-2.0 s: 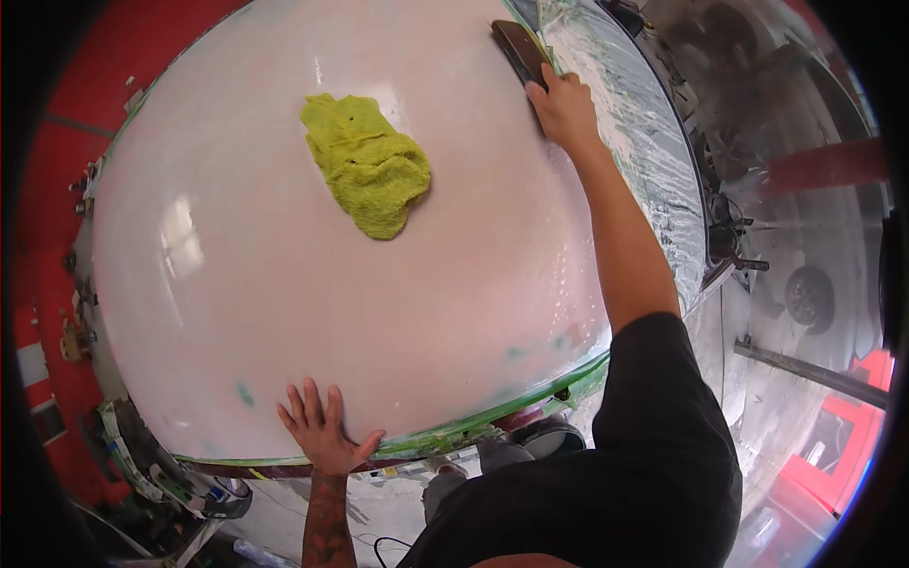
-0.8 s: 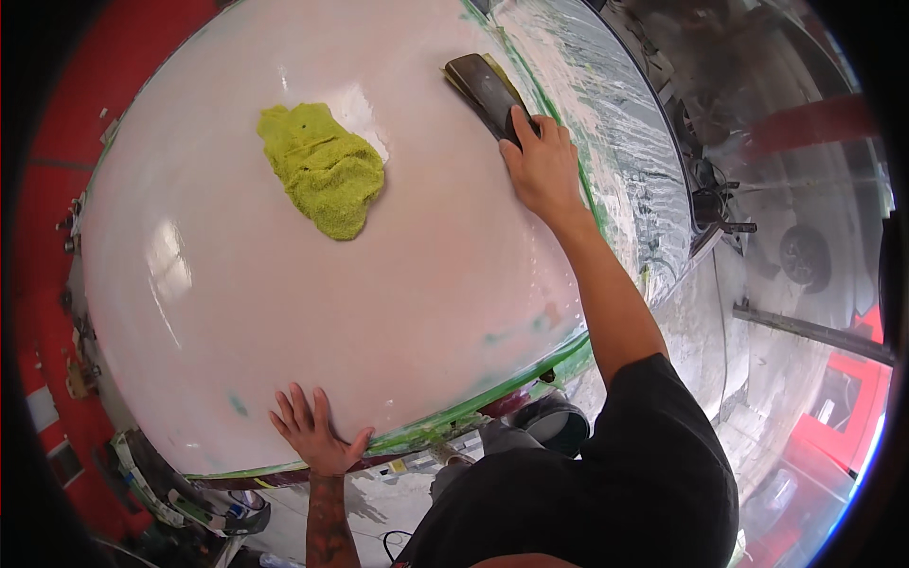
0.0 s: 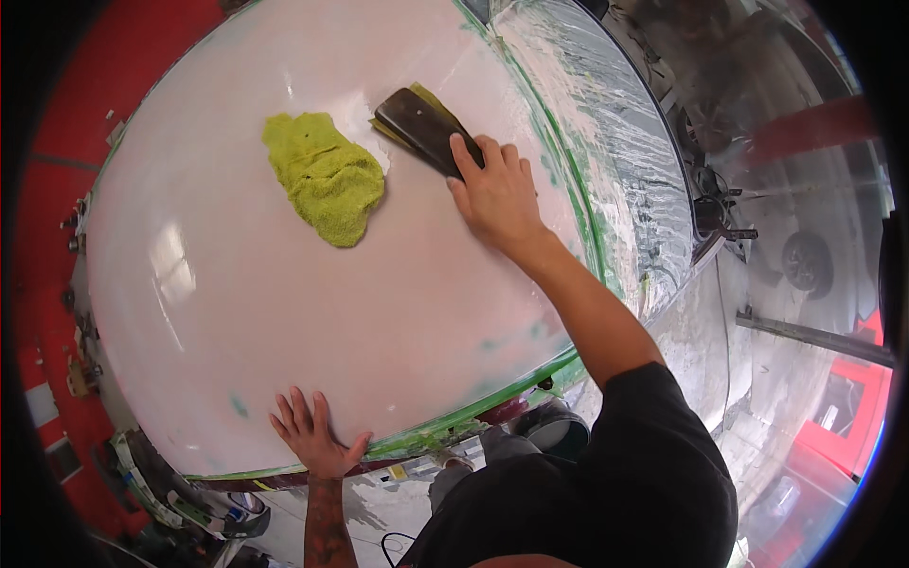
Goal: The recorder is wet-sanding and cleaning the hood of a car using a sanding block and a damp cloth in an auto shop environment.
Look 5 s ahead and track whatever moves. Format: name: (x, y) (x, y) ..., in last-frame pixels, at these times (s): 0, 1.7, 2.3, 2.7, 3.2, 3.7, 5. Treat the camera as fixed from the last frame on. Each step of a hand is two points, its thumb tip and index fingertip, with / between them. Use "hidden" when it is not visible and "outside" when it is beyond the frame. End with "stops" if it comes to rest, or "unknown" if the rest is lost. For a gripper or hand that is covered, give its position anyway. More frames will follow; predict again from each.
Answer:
black sanding block with sandpaper: (433, 136) (512, 91) (523, 257) (479, 282) (430, 220) (436, 99) (450, 79)
right hand: (454, 180)/(459, 136) (513, 148)/(528, 114) (533, 296)/(551, 254) (502, 307)/(514, 265) (456, 244)/(460, 202) (449, 132)/(458, 97) (459, 119)/(467, 83)

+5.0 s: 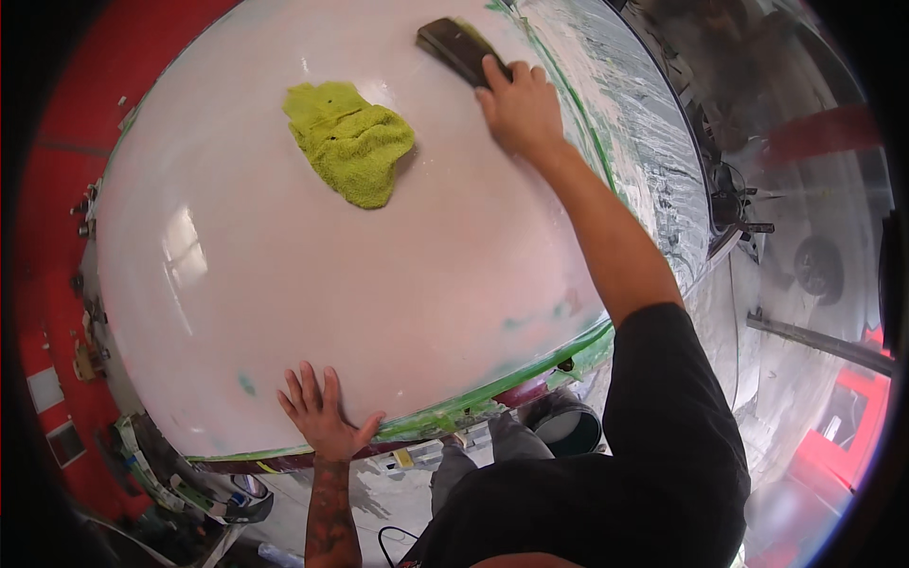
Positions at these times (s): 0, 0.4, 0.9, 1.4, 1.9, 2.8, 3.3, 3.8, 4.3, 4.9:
black sanding block with sandpaper: (470, 58) (446, 208) (363, 335) stops
yellow-green cloth: (349, 142) (349, 142) (349, 142) (297, 122) (405, 22) (513, 265) (290, 160) stops
left hand: (377, 409)/(326, 368) (371, 403)/(321, 362) (278, 387)/(256, 367) (344, 103)/(292, 97) (429, 20)/outside (493, 279)/(524, 260) (558, 245)/(531, 187) (530, 63)/(482, 26) (564, 155)/(522, 102) (504, 118)/(500, 63)
right hand: (478, 97)/(487, 63) (468, 262)/(478, 215) (396, 359)/(404, 303) (514, 348)/(542, 307) (523, 358)/(538, 327) (531, 350)/(540, 326) (531, 347)/(536, 325) (531, 354)/(531, 333) stops

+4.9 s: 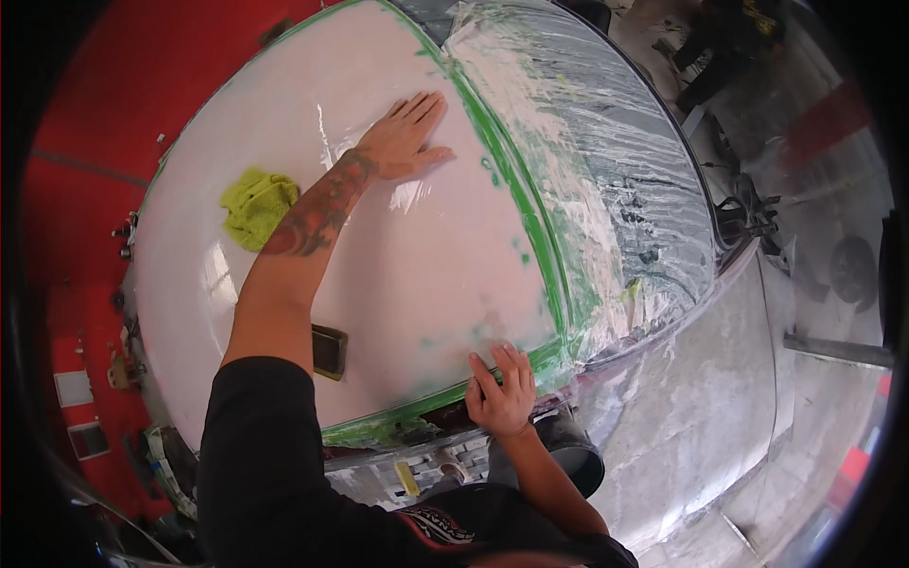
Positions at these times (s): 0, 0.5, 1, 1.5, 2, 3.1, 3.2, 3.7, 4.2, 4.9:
yellow-green cloth: (259, 207) (259, 207) (259, 207) (259, 207) (259, 207) (353, 496) (346, 499) (305, 503) (321, 490) (344, 498)
dark green bucket: (571, 457) (571, 457) (571, 457) (571, 457) (571, 457) (571, 457) (571, 457) (565, 465) (529, 473) (488, 490)
left hand: (445, 153)/(439, 101) (434, 157)/(437, 108) (385, 194)/(385, 142) (436, 161)/(424, 111) (346, 196)/(314, 147) (343, 492)/(335, 474) (336, 499)/(332, 483) (300, 512)/(297, 499) (312, 499)/(312, 485) (336, 507)/(338, 484)
right hand: (478, 377)/(474, 356) (484, 375)/(480, 353) (487, 373)/(482, 353) (486, 369)/(482, 350) (485, 365)/(483, 347) (534, 528)/(532, 526) (529, 524)/(528, 524) (534, 472)/(529, 468) (489, 476)/(491, 476) (461, 493)/(457, 491)

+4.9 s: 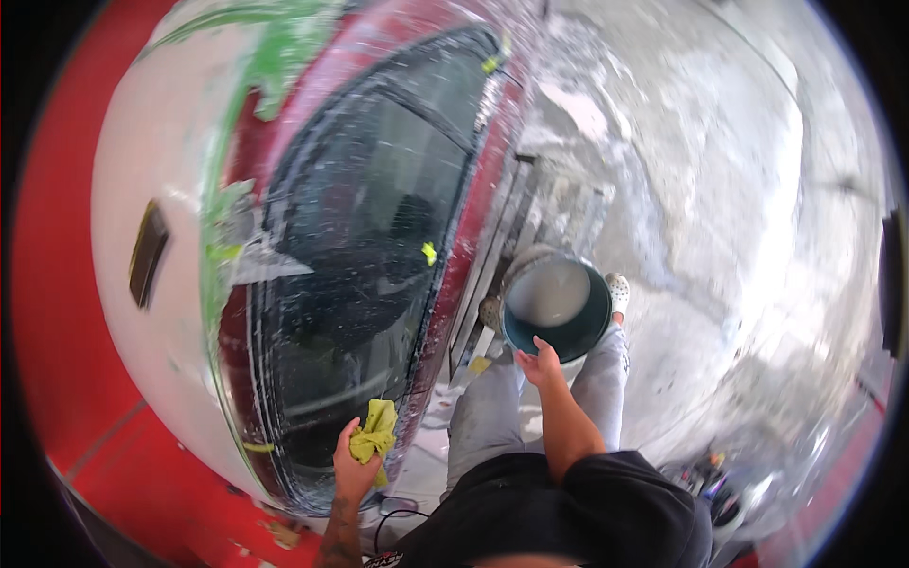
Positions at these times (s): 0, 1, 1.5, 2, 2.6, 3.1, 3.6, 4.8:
black sanding block with sandpaper: (148, 254) (148, 254) (148, 254) (148, 254) (148, 254) (148, 254) (148, 254) (158, 51)
yellow-green cloth: (375, 433) (189, 84) (181, 93) (186, 100) (185, 99) (129, 70) (103, 205) (103, 205)
dark green bucket: (554, 305) (542, 291) stops
left hand: (375, 452)/(353, 420) (223, 129)/(172, 130) (236, 111)/(175, 115) (245, 108)/(184, 114) (240, 89)/(187, 97) (150, 79)/(138, 89) (131, 271)/(134, 325) (173, 79)/(156, 91)
right hand: (533, 335)/(531, 338) (307, 24)/outside (330, 15)/outside (342, 9)/outside outside outside stops

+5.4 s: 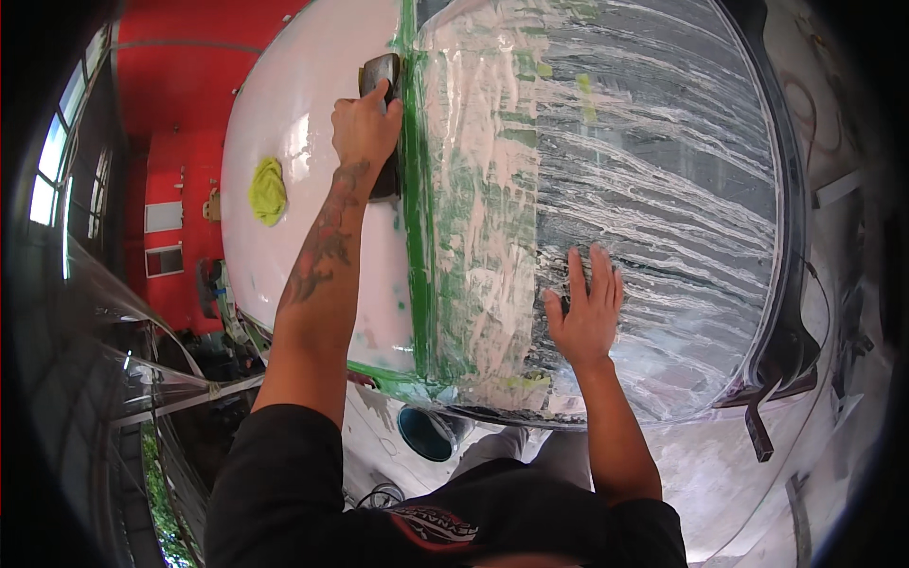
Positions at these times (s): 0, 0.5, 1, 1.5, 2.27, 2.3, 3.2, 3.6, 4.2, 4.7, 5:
black sanding block with sandpaper: (382, 122) (394, 134) (378, 101) (387, 106) (389, 130) (389, 137) (380, 64) (378, 67) (374, 106) (352, 102) (366, 134)
left hand: (397, 112)/(384, 91) (403, 112)/(392, 89) (391, 84)/(378, 64) (399, 86)/(383, 69) (396, 124)/(389, 95) (395, 122)/(387, 93) (392, 42)/(378, 26) (388, 50)/(372, 35) (384, 90)/(370, 65) (365, 88)/(348, 71) (377, 124)/(360, 101)

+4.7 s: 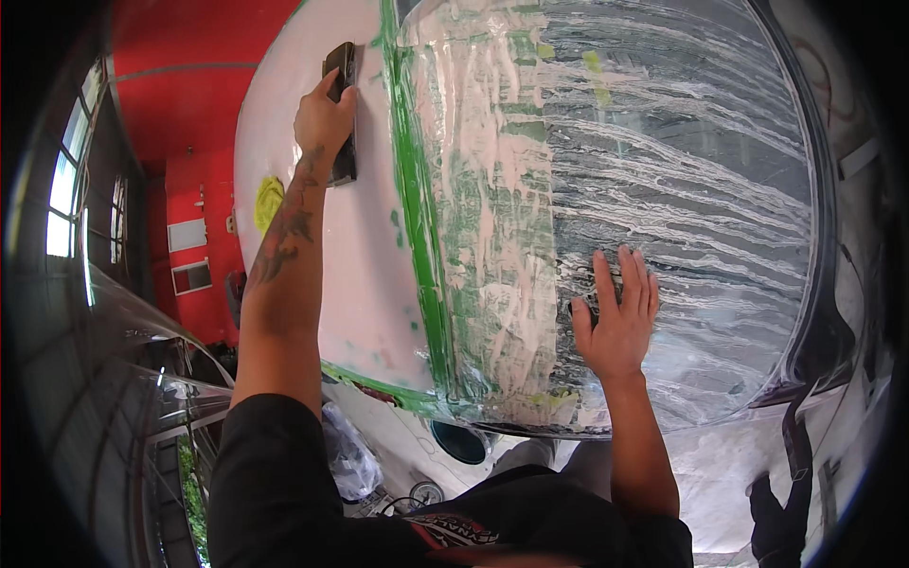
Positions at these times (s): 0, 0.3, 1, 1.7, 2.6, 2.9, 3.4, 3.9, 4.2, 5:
black sanding block with sandpaper: (341, 112) (358, 146) (377, 137) (386, 154) (341, 129) (356, 157) (352, 177) (395, 248) (378, 220) (391, 167)
left hand: (359, 94)/(340, 78) (375, 131)/(355, 108) (399, 111)/(380, 92) (400, 131)/(385, 106) (356, 111)/(338, 93) (375, 147)/(353, 123) (372, 171)/(350, 146) (401, 232)/(381, 201) (393, 215)/(372, 184) (396, 143)/(378, 122)

